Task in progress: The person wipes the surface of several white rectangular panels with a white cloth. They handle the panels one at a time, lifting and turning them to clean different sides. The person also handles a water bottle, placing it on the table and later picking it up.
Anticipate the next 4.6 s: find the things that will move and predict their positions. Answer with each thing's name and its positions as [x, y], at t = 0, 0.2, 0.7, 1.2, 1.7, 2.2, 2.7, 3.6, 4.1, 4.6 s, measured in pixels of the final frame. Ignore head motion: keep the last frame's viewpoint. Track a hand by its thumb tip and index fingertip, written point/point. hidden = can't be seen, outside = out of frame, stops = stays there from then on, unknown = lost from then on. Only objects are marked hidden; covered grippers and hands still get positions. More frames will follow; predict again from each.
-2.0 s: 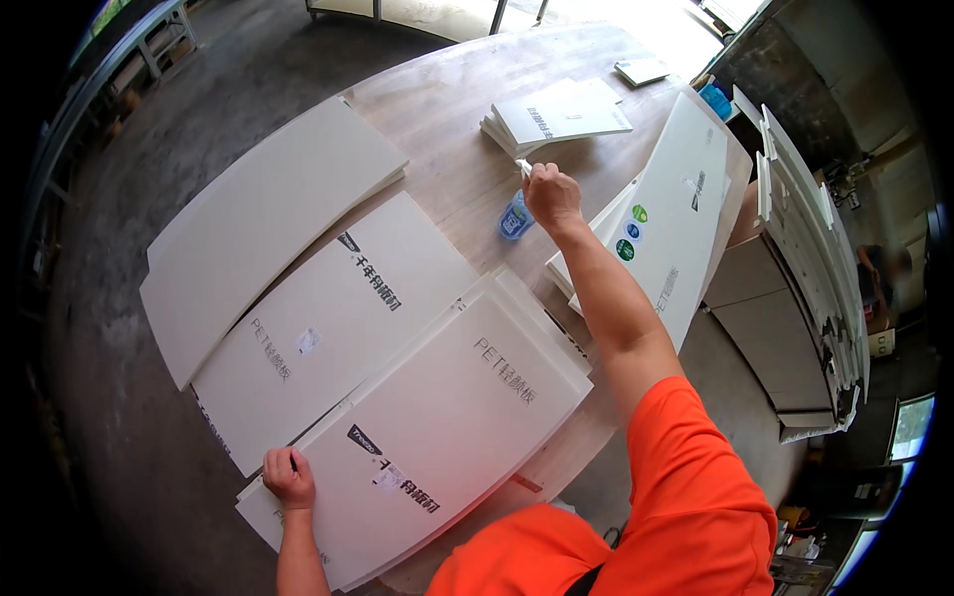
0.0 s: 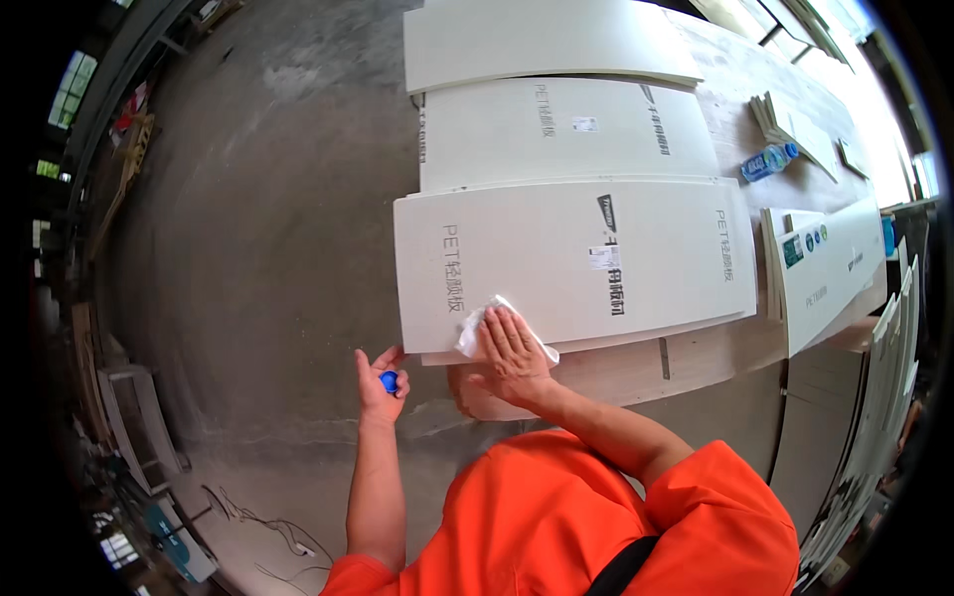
white cloth: [492, 325] [404, 350] [401, 222] [739, 251] [734, 267] [706, 159] [704, 176] [458, 191] [420, 348] [723, 289]
small blue tool: [389, 383] [381, 391] hidden hidden hidden hidden hidden hidden [392, 411] [415, 385]
white rectangular panel: [574, 264] [574, 264] [574, 264] [570, 269] [565, 242] [554, 131] [564, 141] [562, 128] stops
left hand: [358, 350]/[394, 351] [344, 370]/[387, 357] [413, 350]/[421, 359] [402, 343]/[409, 353] [358, 300]/[371, 317] [364, 172]/[373, 191] [398, 191]/[386, 208] [437, 378]/[446, 387] [384, 387]/[390, 386] [412, 348]/[417, 364]
right hand: [477, 380]/[493, 324] [404, 401]/[395, 346] [388, 247]/[402, 195] [731, 255]/[748, 258] [733, 245]/[736, 267] [700, 136]/[711, 161] [705, 158]/[708, 172] [431, 228]/[441, 189] [398, 398]/[394, 348] [694, 305]/[725, 285]

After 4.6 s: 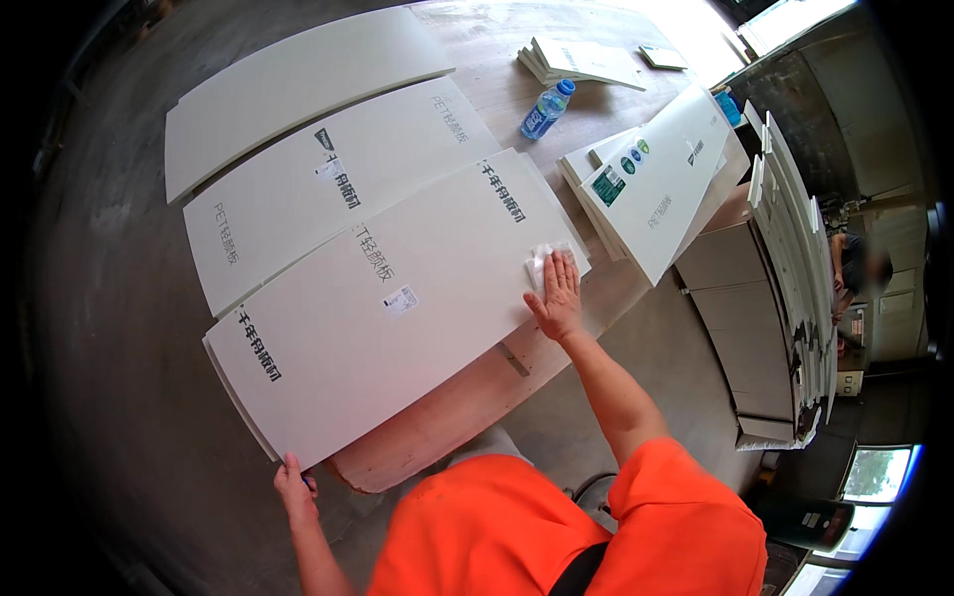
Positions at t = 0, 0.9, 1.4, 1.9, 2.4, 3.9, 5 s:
white cloth: [546, 265] [562, 248] [641, 332] [531, 101] [437, 177] [553, 239] [526, 205]
small blue tool: [309, 481] [301, 486] [269, 553] hidden hidden [308, 515] [197, 402]
white rectangular panel: [391, 298] [391, 303] [409, 391] [345, 275] [361, 344] [376, 323] [327, 215]
left hand: [287, 452]/[300, 462] [279, 459]/[289, 466] [240, 528]/[236, 515] [176, 386]/[187, 404] [279, 476]/[290, 481] [282, 486]/[295, 488] [176, 371]/[187, 378]
right hand: [520, 296]/[548, 258] [539, 258]/[571, 242] [629, 293]/[628, 303] [531, 84]/[537, 109] [420, 205]/[431, 169] [536, 259]/[560, 236] [507, 172]/[520, 192]

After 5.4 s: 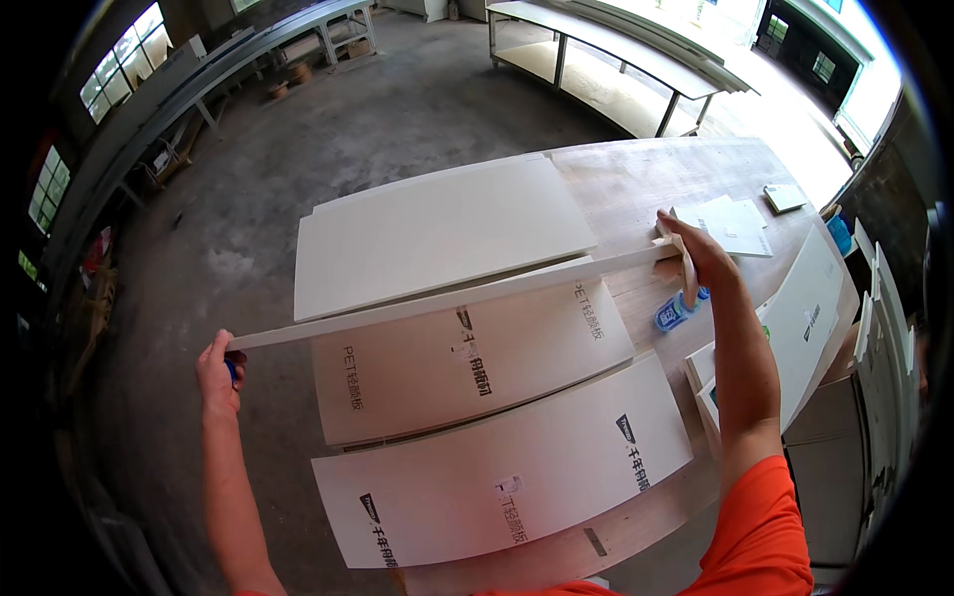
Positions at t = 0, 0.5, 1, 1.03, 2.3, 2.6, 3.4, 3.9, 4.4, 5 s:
white cloth: [680, 256] [602, 282] [598, 277] [598, 276] [589, 261] [584, 262] [616, 318] [507, 422] [326, 462] [614, 485]
small blue tool: [231, 368] hidden hidden hidden hidden hidden [347, 400] [360, 586] hidden hidden
white rectangular panel: [455, 298] [445, 235] [447, 233] [446, 232] [441, 207] [443, 207] [440, 215] stops
stack of white panels: [440, 231] hidden hidden hidden [447, 264] stops
left hand: [225, 327]/[235, 340] [318, 325]/[295, 318] [325, 325]/[306, 311] [324, 324]/[304, 311] [295, 266]/[294, 283] [313, 263]/[301, 277] [359, 386]/[348, 372] [367, 570]/[348, 561] [368, 573]/[359, 562] [325, 507]/[324, 505]
right hand: [667, 214]/[658, 238] [583, 262]/[607, 238] [580, 255]/[602, 223] [581, 255]/[602, 223] [577, 230]/[587, 227] [576, 227]/[579, 226] [600, 307]/[616, 279] [500, 428]/[507, 398] [316, 506]/[308, 466] [580, 501]/[616, 470]

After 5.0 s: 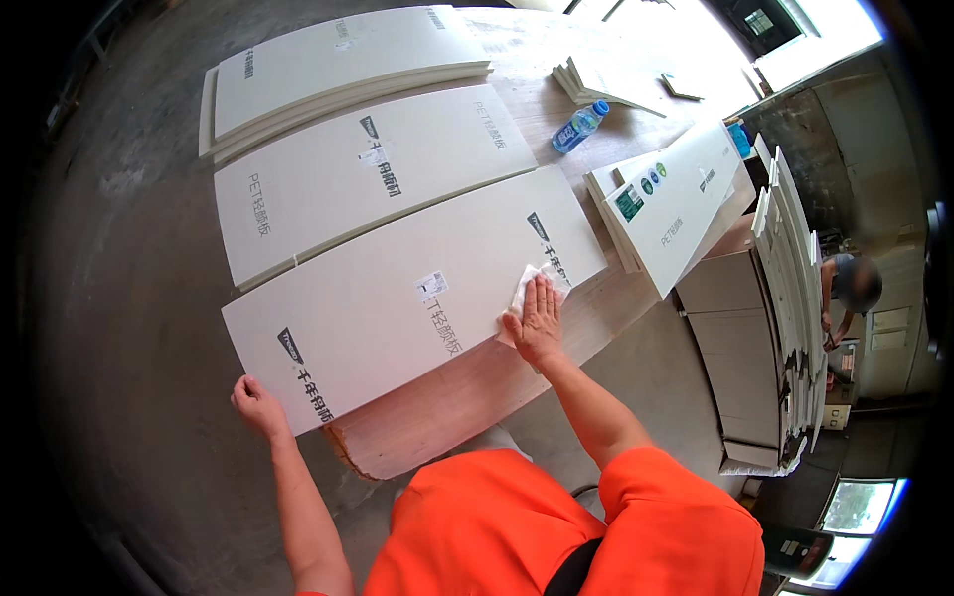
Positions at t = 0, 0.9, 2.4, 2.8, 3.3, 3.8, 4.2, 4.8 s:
white cloth: [534, 295] [578, 277] [388, 249] [220, 354] [337, 353] [353, 391] [500, 298] [519, 185]
white rectangular panel: [417, 291] [421, 298] [381, 321] [361, 318] [366, 328] [377, 326] [400, 311] [408, 296]
left hand: [245, 381]/[244, 382] [233, 385]/[242, 392] [276, 455]/[291, 463] [276, 445]/[296, 447] [271, 512]/[294, 503] [229, 413]/[242, 417] [230, 403]/[238, 407] [223, 411]/[231, 416]
right hand: [502, 314]/[532, 281] [578, 268]/[592, 263] [379, 260]/[384, 220] [219, 378]/[204, 338] [327, 384]/[324, 335] [342, 426]/[335, 377] [457, 328]/[483, 291] [511, 189]/[539, 175]

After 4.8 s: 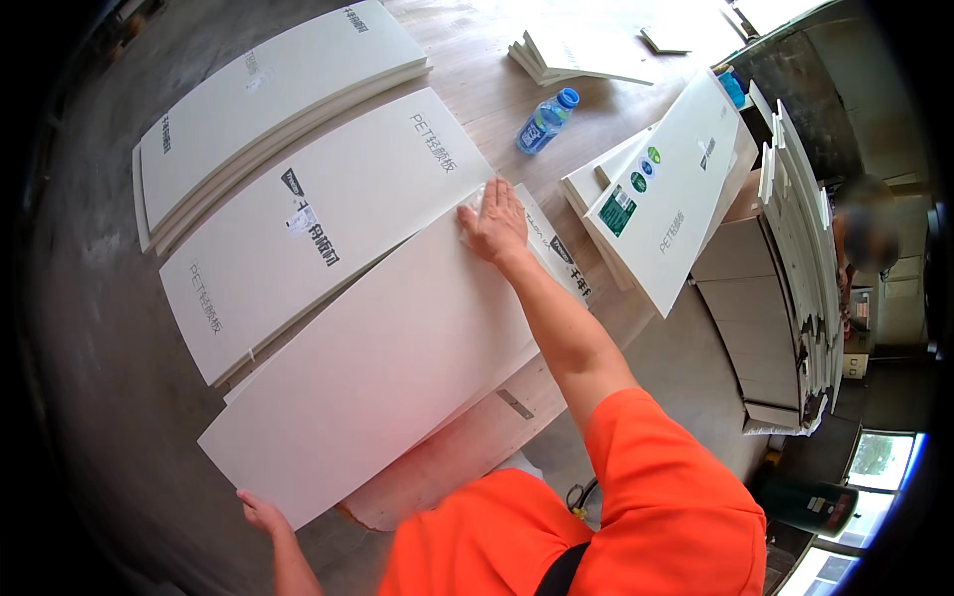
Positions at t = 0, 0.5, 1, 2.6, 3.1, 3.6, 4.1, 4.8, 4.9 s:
white cloth: [477, 204] [520, 279] [522, 322] [305, 479] [334, 449] [344, 429] [540, 296] [572, 198] [556, 156]
small blue tool: hidden hidden hidden [322, 529] [321, 537] [316, 536] [286, 512] [184, 497] [166, 475]
white rectangular panel: [373, 365] [379, 355] [369, 359] [327, 406] [334, 404] [340, 397] [359, 366] [325, 341] [303, 311]
left hand: [237, 490]/[246, 488] [239, 491]/[246, 489] [239, 484]/[249, 477] [288, 523]/[306, 507] [289, 531]/[299, 510] [287, 522]/[302, 516] [257, 496]/[269, 495] [153, 474]/[162, 465] [140, 452]/[142, 439]
right hand: [467, 213]/[500, 185] [469, 323]/[492, 285] [477, 348]/[517, 312] [345, 506]/[309, 483] [375, 491]/[340, 459] [372, 471]/[343, 437] [532, 283]/[557, 271] [574, 165]/[581, 188] [559, 122]/[562, 151]

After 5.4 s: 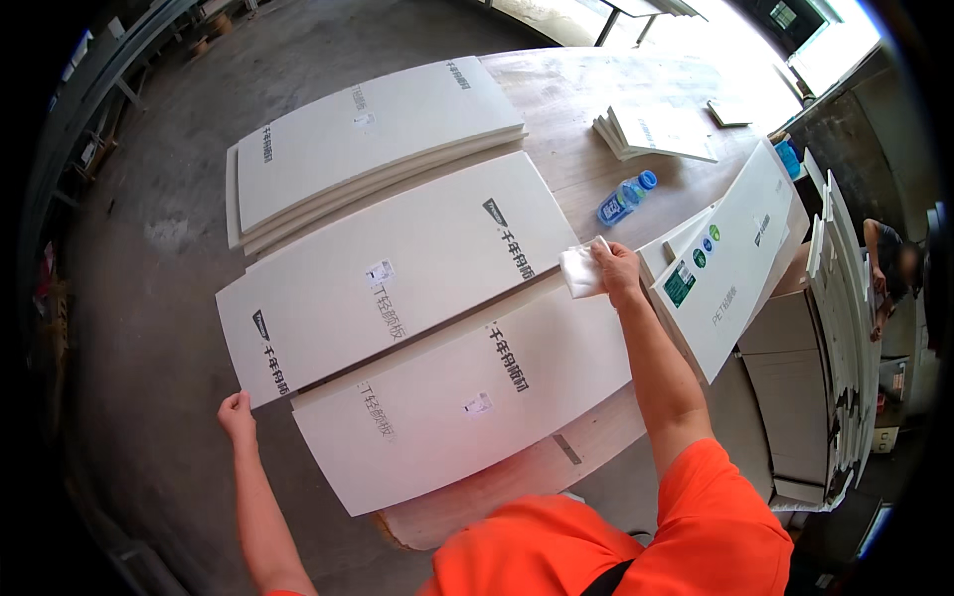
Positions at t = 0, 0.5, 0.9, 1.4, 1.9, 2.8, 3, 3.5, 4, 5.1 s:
white cloth: [583, 268] [514, 338] [322, 412] [429, 471] [612, 355] [488, 438] [632, 362] [618, 381] [661, 289] [302, 430]
white rectangular panel: [465, 399] [465, 399] [465, 399] [465, 399] [465, 399] [465, 399] [465, 399] [450, 423] stops
left hand: [247, 395]/[246, 399] [322, 464]/[324, 469] [344, 480]/[344, 479] [344, 503]/[348, 502] [311, 459]/[317, 461] [307, 457]/[313, 456] [315, 458]/[321, 459] [310, 505]/[320, 505] [269, 487]/[283, 495] [354, 517]/[371, 523]
right hand: [594, 242]/[590, 245] [499, 338]/[514, 308] [310, 438]/[303, 398] [415, 495]/[411, 457] [597, 344]/[629, 330] [461, 463]/[465, 431] [612, 363]/[629, 341] [613, 378]/[613, 379] [672, 272]/[648, 289] [306, 474]/[288, 442]

